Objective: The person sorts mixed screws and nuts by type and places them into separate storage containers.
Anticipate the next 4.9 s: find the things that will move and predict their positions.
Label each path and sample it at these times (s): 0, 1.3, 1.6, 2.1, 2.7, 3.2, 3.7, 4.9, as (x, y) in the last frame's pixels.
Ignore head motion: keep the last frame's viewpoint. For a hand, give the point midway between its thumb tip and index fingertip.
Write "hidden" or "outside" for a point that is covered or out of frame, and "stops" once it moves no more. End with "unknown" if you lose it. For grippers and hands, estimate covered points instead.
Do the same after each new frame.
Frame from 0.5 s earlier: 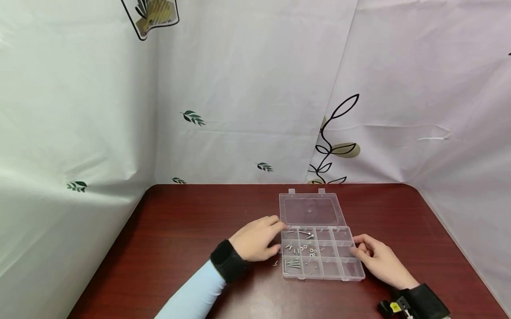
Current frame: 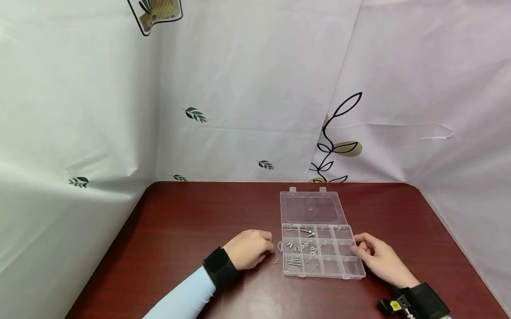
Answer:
small silver screw: (271, 252) (322, 237) (334, 237) (328, 241) (322, 245) stops
small silver screw: (276, 261) (276, 261) (276, 261) (276, 261) (276, 261) (277, 260) (277, 262) (281, 245)
left hand: (268, 257) (316, 242) (329, 241) (325, 239) (277, 254) (278, 265) (277, 268) (276, 249)

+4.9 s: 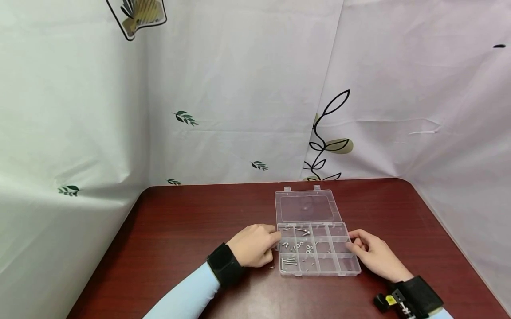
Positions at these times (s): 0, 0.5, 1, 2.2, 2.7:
small silver screw: (275, 245) (320, 238) hidden (322, 243) (322, 243)
left hand: (270, 250) (313, 242) (332, 241) (272, 266) (275, 273)

